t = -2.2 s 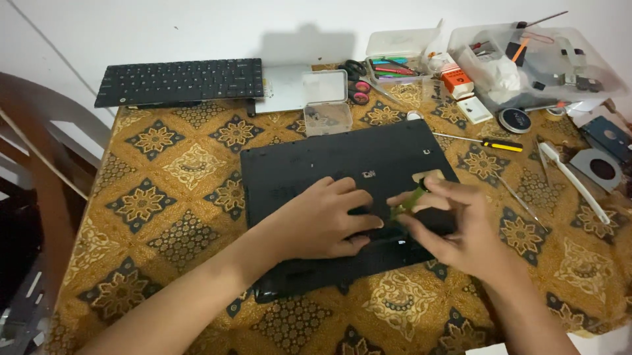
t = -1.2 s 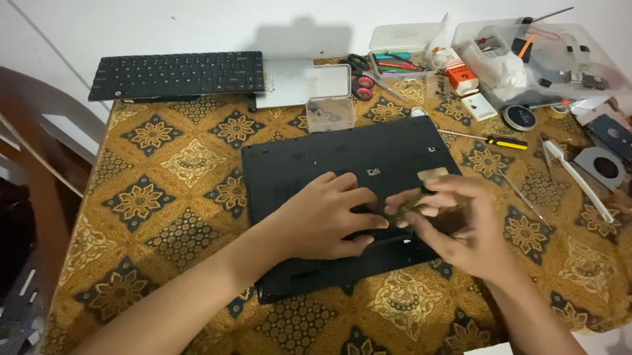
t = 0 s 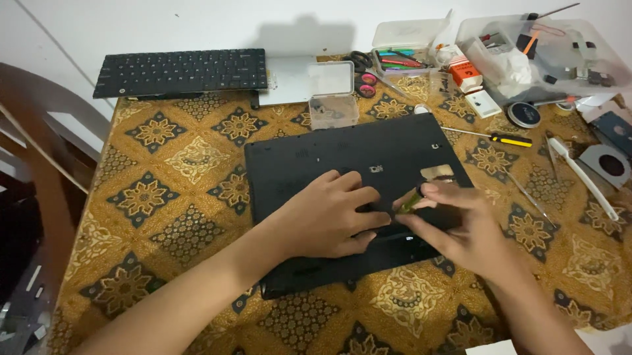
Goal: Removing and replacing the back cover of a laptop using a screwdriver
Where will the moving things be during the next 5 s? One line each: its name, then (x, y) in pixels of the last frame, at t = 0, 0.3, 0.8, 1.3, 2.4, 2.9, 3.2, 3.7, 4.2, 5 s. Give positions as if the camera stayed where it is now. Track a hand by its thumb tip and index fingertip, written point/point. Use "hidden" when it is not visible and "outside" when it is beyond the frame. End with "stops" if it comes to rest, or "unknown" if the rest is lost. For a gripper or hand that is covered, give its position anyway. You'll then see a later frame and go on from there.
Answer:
green precision screwdriver: (411, 200) (412, 200) (418, 196) (414, 191) (412, 197) (418, 193) (417, 192) (419, 191) (416, 195) (401, 153)
small clear hinged screw box: (333, 96) (333, 96) (333, 96) (333, 96) (333, 96) (333, 96) (333, 96) (333, 96) (331, 90) (330, 175)
left hand: (375, 236)/(383, 222) (377, 235)/(388, 221) (375, 234)/(382, 213) (375, 234)/(384, 216) (373, 232)/(380, 211) (359, 205)/(370, 190) (334, 172)/(343, 161) (318, 102)/(292, 97) (309, 100)/(292, 113) (308, 191)/(290, 191)
right hand: (404, 222)/(418, 185) (413, 220)/(423, 177) (399, 215)/(439, 174) (398, 218)/(430, 168) (391, 215)/(419, 180) (412, 216)/(433, 167) (410, 214)/(433, 171) (406, 218)/(427, 181) (411, 213)/(435, 177) (380, 192)/(419, 127)

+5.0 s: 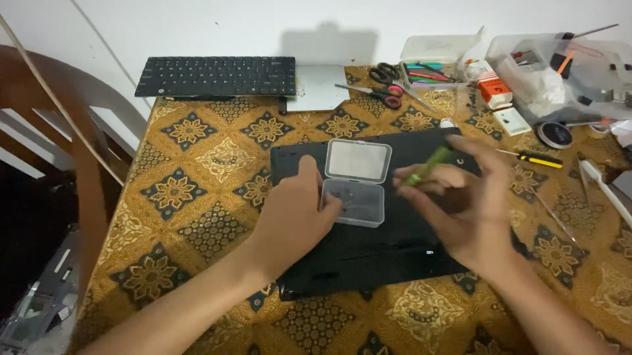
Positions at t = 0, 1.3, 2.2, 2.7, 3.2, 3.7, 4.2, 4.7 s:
green precision screwdriver: (429, 166) (398, 167) (497, 137) (508, 144) (511, 144) (475, 140) (424, 146) (419, 150)
tiny black screw: hidden hidden (428, 163) (434, 168) (442, 170) hidden hidden hidden
left hand: (330, 197)/(314, 195) (349, 223)/(347, 208) (421, 173)/(424, 169) (427, 175)/(427, 172) (427, 179)/(428, 170) (428, 173)/(428, 137) (399, 168)/(405, 135) (385, 168)/(402, 138)
right hand: (403, 203)/(449, 141) (384, 201)/(412, 144) (462, 152)/(550, 115) (474, 152)/(561, 129) (471, 163)/(566, 127) (443, 161)/(507, 117) (420, 168)/(440, 127) (417, 171)/(437, 131)

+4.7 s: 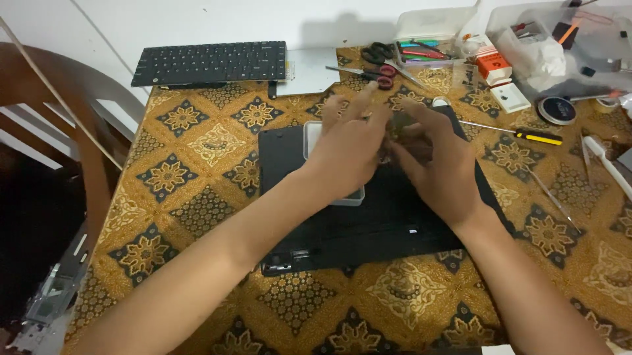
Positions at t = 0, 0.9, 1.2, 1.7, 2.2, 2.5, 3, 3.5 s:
small clear hinged screw box: (334, 164) (323, 162) (270, 156) (271, 160) stops
left hand: (367, 147)/(382, 116) (318, 205)/(294, 137) (269, 193)/(247, 147) (268, 197)/(246, 154) (269, 199)/(245, 153) stops
right hand: (395, 148)/(410, 105) (380, 146)/(397, 105) (381, 145)/(396, 106) (382, 151)/(391, 112) (378, 146)/(401, 111) (375, 142)/(400, 110) (381, 146)/(415, 122) (379, 143)/(401, 113)

